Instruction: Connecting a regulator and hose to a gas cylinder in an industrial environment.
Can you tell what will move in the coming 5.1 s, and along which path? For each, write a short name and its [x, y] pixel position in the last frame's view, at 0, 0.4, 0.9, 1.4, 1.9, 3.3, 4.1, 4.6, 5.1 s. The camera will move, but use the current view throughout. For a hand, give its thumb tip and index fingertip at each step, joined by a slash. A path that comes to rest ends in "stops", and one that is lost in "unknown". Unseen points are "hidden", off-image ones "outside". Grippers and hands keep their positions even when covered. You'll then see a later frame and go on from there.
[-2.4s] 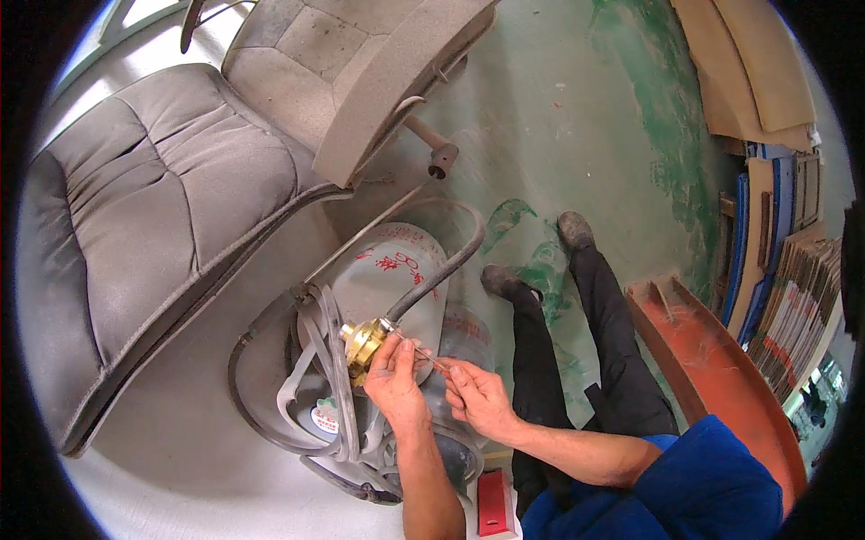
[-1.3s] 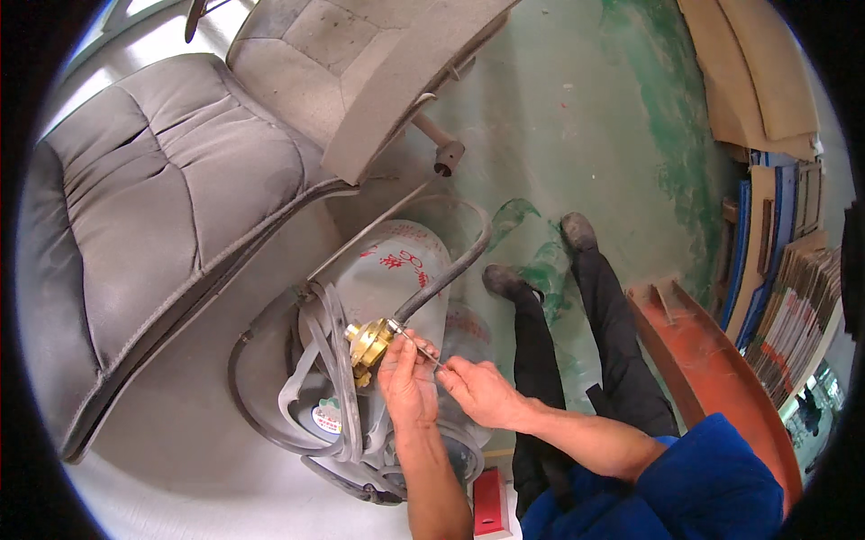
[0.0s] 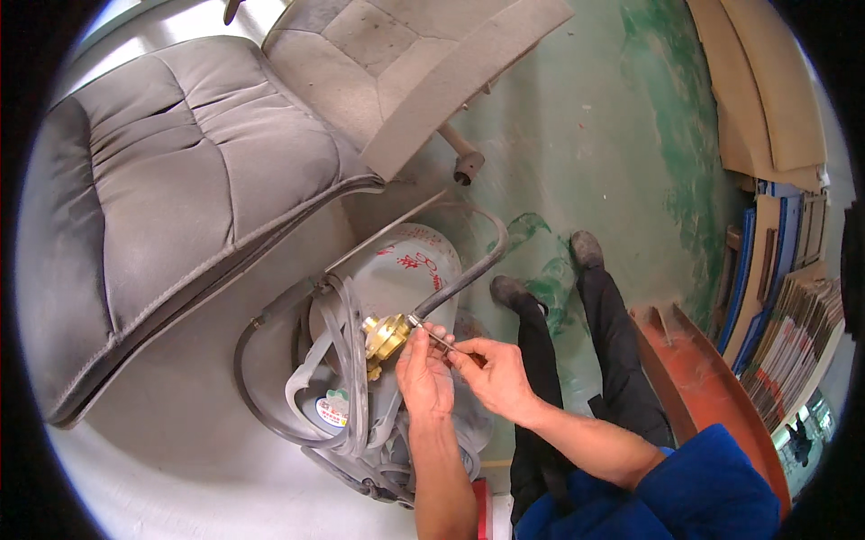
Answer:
red-handled screwdriver: [456, 350] [456, 336] [489, 325] [425, 303] [424, 305] [442, 309] [428, 307] [421, 303] hidden
left hand: [419, 331]/[427, 326] [419, 330]/[430, 324] [418, 329]/[431, 318] [404, 330]/[416, 313] [407, 331]/[409, 316] [371, 341]/[386, 322] [374, 340]/[383, 324] [368, 346]/[380, 326] [391, 307]/[419, 309]
right hand: [453, 357]/[455, 357] [463, 341]/[465, 332] [480, 337]/[483, 336] [434, 310]/[446, 296] [434, 315]/[447, 294] [442, 322]/[456, 289] [438, 322]/[456, 289] [429, 302]/[452, 283] [516, 184]/[519, 192]

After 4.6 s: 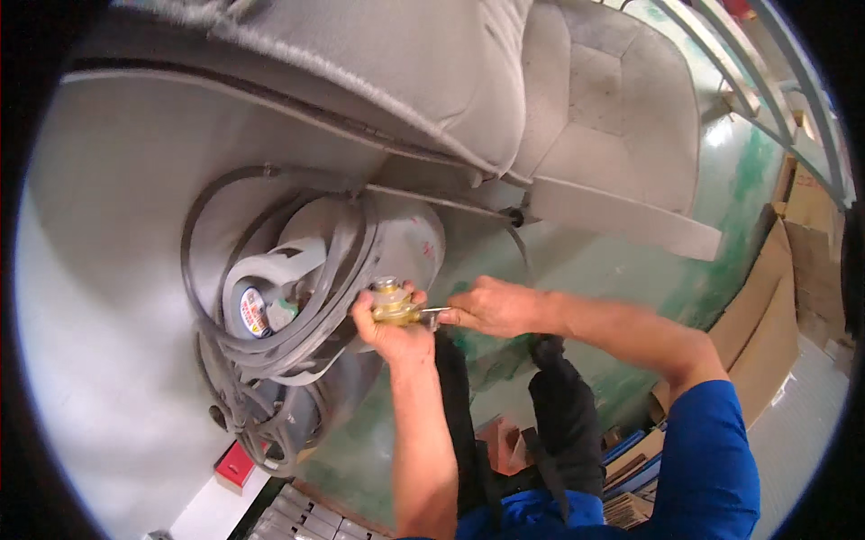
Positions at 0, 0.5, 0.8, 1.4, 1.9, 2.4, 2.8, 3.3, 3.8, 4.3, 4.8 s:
red-handled screwdriver: [443, 310] hidden hidden hidden hidden [616, 176] [505, 176] stops
coiled gray gas hose with torch wand: [335, 286] [343, 280] [347, 287] [338, 304] [333, 302] [340, 310] [337, 315] [339, 313] [358, 307] [354, 300] [346, 316]
left hand: [357, 296]/[378, 286] [414, 288]/[434, 311] [411, 296]/[434, 316] [438, 291]/[446, 314] [420, 290]/[446, 307] [437, 290]/[457, 309] [432, 314]/[455, 306] [378, 314]/[402, 278] [407, 286]/[407, 268] [415, 274]/[410, 258] [401, 287]/[408, 269]
right hand: [446, 313]/[465, 311] [544, 278]/[538, 282] [525, 281]/[517, 275] [504, 312]/[515, 318] [537, 295]/[528, 298] [617, 157]/[614, 152] [591, 150]/[592, 134] [432, 341]/[448, 331] [445, 325]/[462, 304] [451, 304]/[468, 297] [448, 327]/[466, 308]

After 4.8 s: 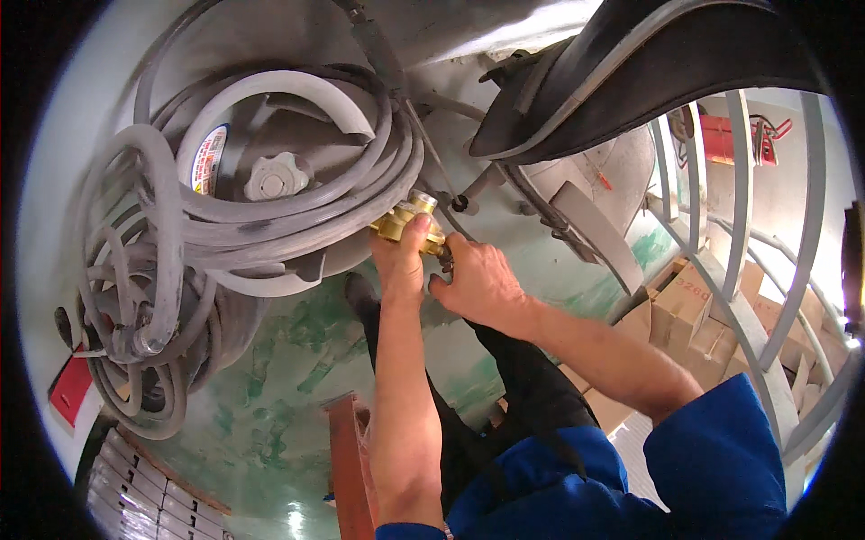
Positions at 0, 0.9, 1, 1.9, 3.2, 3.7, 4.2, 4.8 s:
coiled gray gas hose with torch wand: [318, 223] [323, 224] [320, 225] [326, 228] [322, 223] [313, 220] [322, 210] [339, 209]
left hand: [415, 214]/[406, 201] [416, 218]/[408, 201] [411, 218]/[404, 201] [411, 221]/[407, 204] [419, 219]/[410, 199] [405, 218]/[397, 198] [410, 213]/[402, 194] [441, 275]/[446, 248]
right hand: [437, 275]/[453, 262] [437, 268]/[452, 265] [437, 272]/[455, 270] [435, 283]/[458, 282] [443, 277]/[458, 279] [450, 278]/[459, 278] [445, 277]/[453, 277] [492, 295]/[497, 286]

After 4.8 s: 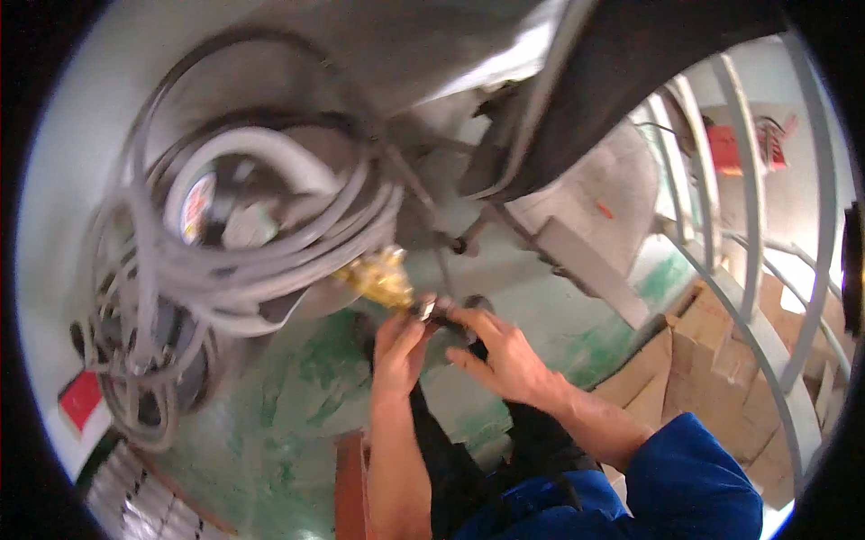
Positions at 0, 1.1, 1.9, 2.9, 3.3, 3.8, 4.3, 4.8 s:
red-handled screwdriver: [603, 208] hidden [456, 312] [473, 352] [456, 371] [457, 379] [444, 374] [437, 367]
coiled gray gas hose with torch wand: [311, 256] [308, 262] [305, 265] [293, 269] stops
left hand: [411, 319]/[422, 291] [421, 320]/[430, 292] [431, 309]/[425, 302] [455, 333]/[470, 325] [440, 335]/[456, 325] [438, 333]/[456, 328] [429, 326]/[450, 329] [429, 333]/[451, 327]
right hand: [464, 339]/[471, 329] [527, 313]/[520, 305] [456, 317]/[440, 322] [488, 359]/[487, 351] [467, 371]/[461, 386] [470, 365]/[452, 387] [461, 360]/[433, 376] [442, 381]/[439, 391]

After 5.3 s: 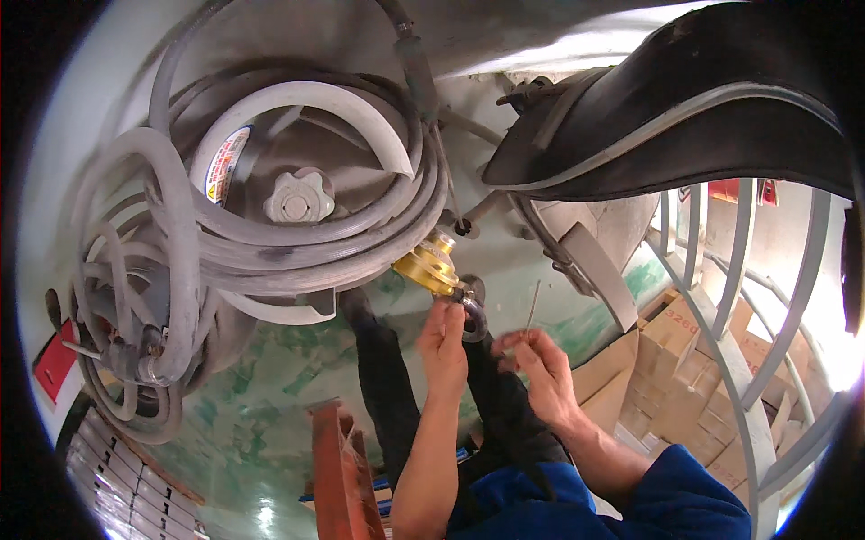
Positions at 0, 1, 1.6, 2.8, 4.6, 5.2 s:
red-handled screwdriver: [527, 328] [497, 303] [472, 316] [592, 201] stops
metal hose clamp: [464, 293] [464, 299] [450, 311] [446, 312] [432, 312] [437, 309]
left hand: [451, 305]/[451, 287] [451, 295]/[467, 292] [440, 313]/[453, 297] [406, 316]/[400, 269] [425, 271]/[400, 243] [434, 261]/[408, 233]
right hand: [521, 344]/[506, 340] [500, 308]/[496, 306] [469, 319]/[462, 317] [574, 266]/[579, 242] [432, 334]/[438, 340] [441, 327]/[446, 329]

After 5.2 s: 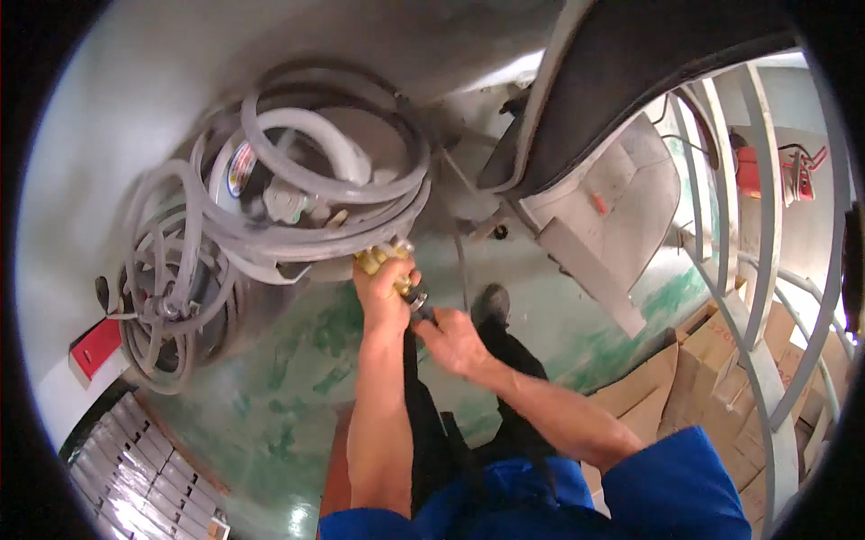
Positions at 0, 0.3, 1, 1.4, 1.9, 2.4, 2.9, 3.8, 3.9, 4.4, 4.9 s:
coiled gray gas hose with torch wand: [338, 239] [341, 238] [333, 235] [337, 237] [341, 234] [329, 238] [315, 227] [351, 229] [346, 223] [341, 232] [308, 133]
metal hose clamp: [418, 300] [422, 302] [416, 293] [420, 302] [422, 299] [422, 301] [400, 296] [530, 393] [526, 381] [484, 300] [421, 185]
left hand: [405, 253]/[388, 230] [408, 261]/[389, 237] [402, 258]/[383, 236] [408, 259]/[391, 236] [408, 260]/[389, 235] [400, 221]/[366, 225] [368, 214]/[363, 225] [355, 255]/[324, 269] [303, 265]/[287, 281] [289, 211]/[230, 211] [331, 132]/[256, 117]
right hand: [423, 317]/[432, 321] [417, 319]/[419, 320] [422, 321]/[431, 327] [417, 318]/[421, 319] [417, 316]/[425, 323] [417, 316]/[419, 315] [398, 320]/[408, 337] [516, 399]/[520, 395] [505, 384]/[516, 378] [378, 258]/[395, 165] [396, 219]/[423, 180]

